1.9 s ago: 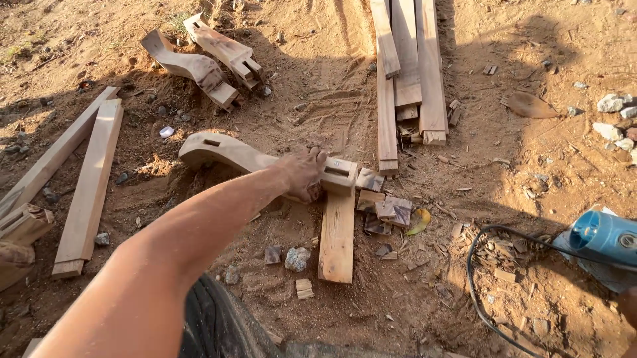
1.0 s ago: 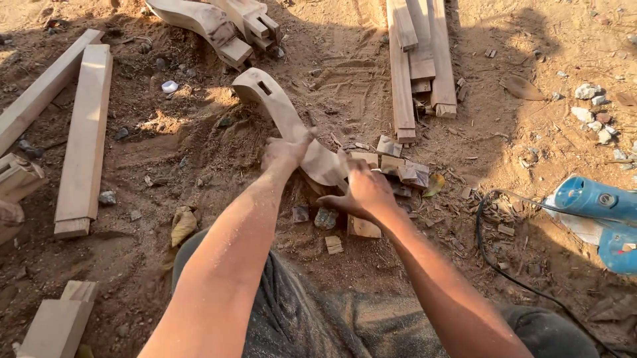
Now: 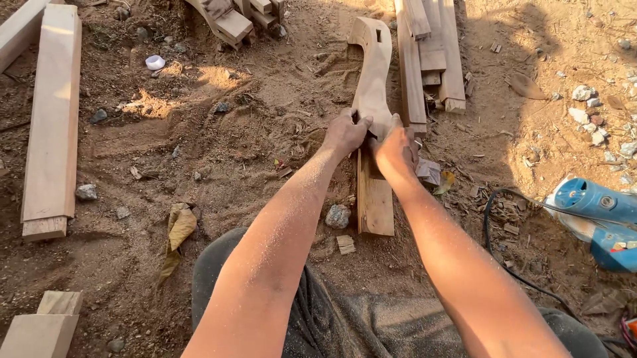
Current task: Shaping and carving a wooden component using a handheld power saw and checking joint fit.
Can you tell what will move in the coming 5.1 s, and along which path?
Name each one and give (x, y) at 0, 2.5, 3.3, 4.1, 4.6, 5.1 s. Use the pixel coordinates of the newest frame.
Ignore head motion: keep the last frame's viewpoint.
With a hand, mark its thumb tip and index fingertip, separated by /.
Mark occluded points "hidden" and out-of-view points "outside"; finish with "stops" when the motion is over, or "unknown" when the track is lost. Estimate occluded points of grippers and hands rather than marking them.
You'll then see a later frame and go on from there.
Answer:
blue handheld power saw: (599, 219) (508, 207) (446, 200) (443, 195) stops
left hand: (370, 120)/(355, 114) (382, 101)/(348, 71) stops
right hand: (377, 133)/(397, 120) (619, 174)/(567, 188) (468, 163)/(447, 185) (461, 158)/(445, 179) (456, 156)/(442, 177) (456, 155)/(444, 176)

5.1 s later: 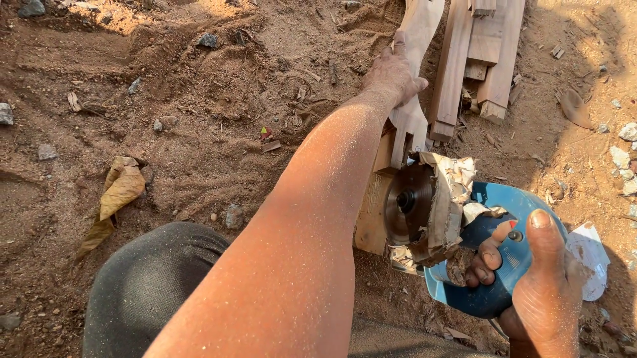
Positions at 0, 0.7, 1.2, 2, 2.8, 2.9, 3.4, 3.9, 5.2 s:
blue handheld power saw: (473, 232) (471, 228) (470, 226) (468, 219) (471, 212) (471, 211) (470, 206) (470, 201) (467, 197)
left hand: (425, 83)/(395, 30) (424, 84)/(396, 32) (423, 84)/(395, 33) (423, 83)/(392, 32) (422, 80)/(394, 32) (422, 80)/(394, 31) (419, 73)/(394, 31) (417, 72)/(394, 32) (412, 70)/(394, 32)
right hand: (545, 216)/(503, 229) (542, 208)/(502, 226) (538, 206)/(500, 222) (536, 195)/(500, 217) (534, 186)/(501, 207) (533, 187)/(502, 206) (530, 183)/(500, 201) (531, 177)/(500, 195) (527, 171)/(491, 191)

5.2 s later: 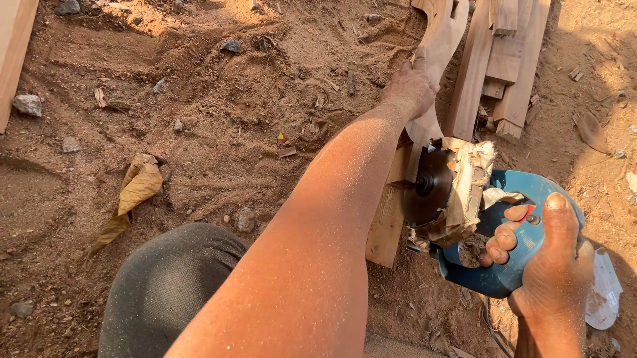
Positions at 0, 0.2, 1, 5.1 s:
curved wooden leg with mortises: (430, 72) (432, 71) (423, 76) (453, 64)
blue handheld power saw: (490, 219) (490, 223) outside (616, 271)
left hand: (436, 87)/(419, 48) (436, 85)/(421, 47) (436, 78)/(417, 31) (485, 63)/(435, 25)
right hand: (555, 199)/(515, 214) (560, 202)/(517, 216) outside outside

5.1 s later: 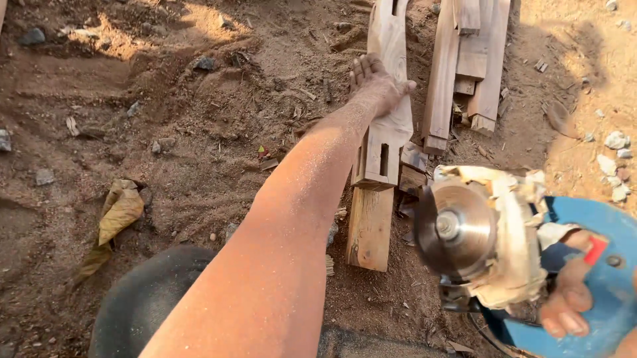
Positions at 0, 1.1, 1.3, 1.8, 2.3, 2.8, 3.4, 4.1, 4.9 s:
curved wooden leg with mortises: (388, 85) (399, 81) (399, 81) (399, 78) (399, 77) stops
blue handheld power saw: (538, 259) (468, 243) (468, 242) (463, 238) (461, 232) (461, 226) (458, 225) (456, 217) (449, 204)
left hand: (414, 82)/(368, 51) (417, 75)/(379, 49) (417, 76)/(379, 50) (418, 75)/(379, 49) (417, 74)/(379, 48) (417, 71)/(380, 47) (415, 70)/(379, 47) (415, 70)/(379, 46) (410, 68)/(379, 45)
right hand: outside/(616, 251) (536, 225)/(505, 242) (535, 223)/(498, 238) (530, 215)/(498, 234) (524, 210)/(496, 229) (523, 205)/(498, 225) (516, 199)/(494, 224) (513, 194)/(492, 216) (504, 178)/(484, 205)

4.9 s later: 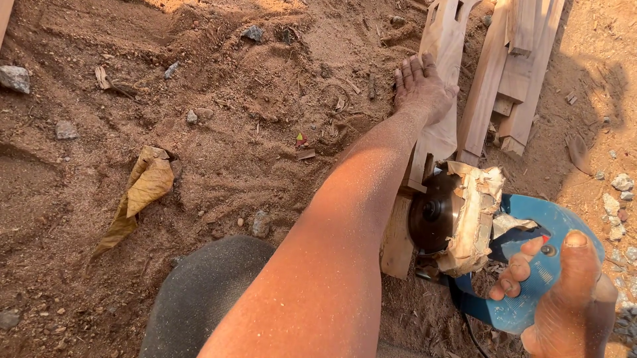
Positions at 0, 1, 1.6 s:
blue handheld power saw: (500, 242) (498, 231) (498, 227)
right hand: (572, 231)/(533, 248) (573, 221)/(532, 235) (574, 214)/(533, 231)

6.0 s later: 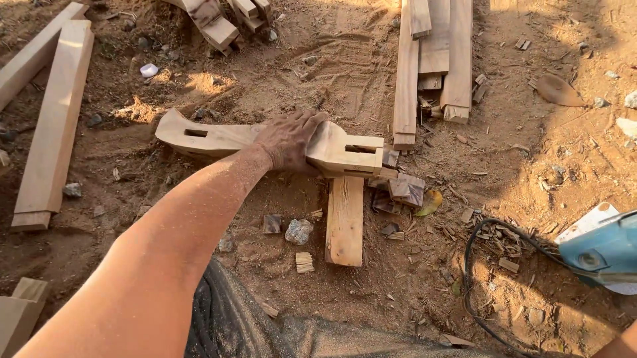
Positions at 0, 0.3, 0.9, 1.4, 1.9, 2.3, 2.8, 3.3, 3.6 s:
curved wooden leg with mortises: (267, 144) (274, 146) (295, 150) (274, 149) stops
blue handheld power saw: hidden (592, 210) (485, 224) (425, 212) (431, 201) (430, 198) (428, 195) (426, 192) (426, 189)
left hand: (321, 181)/(322, 111) (330, 175)/(328, 116) (350, 165)/(348, 122) (334, 182)/(327, 123) stops

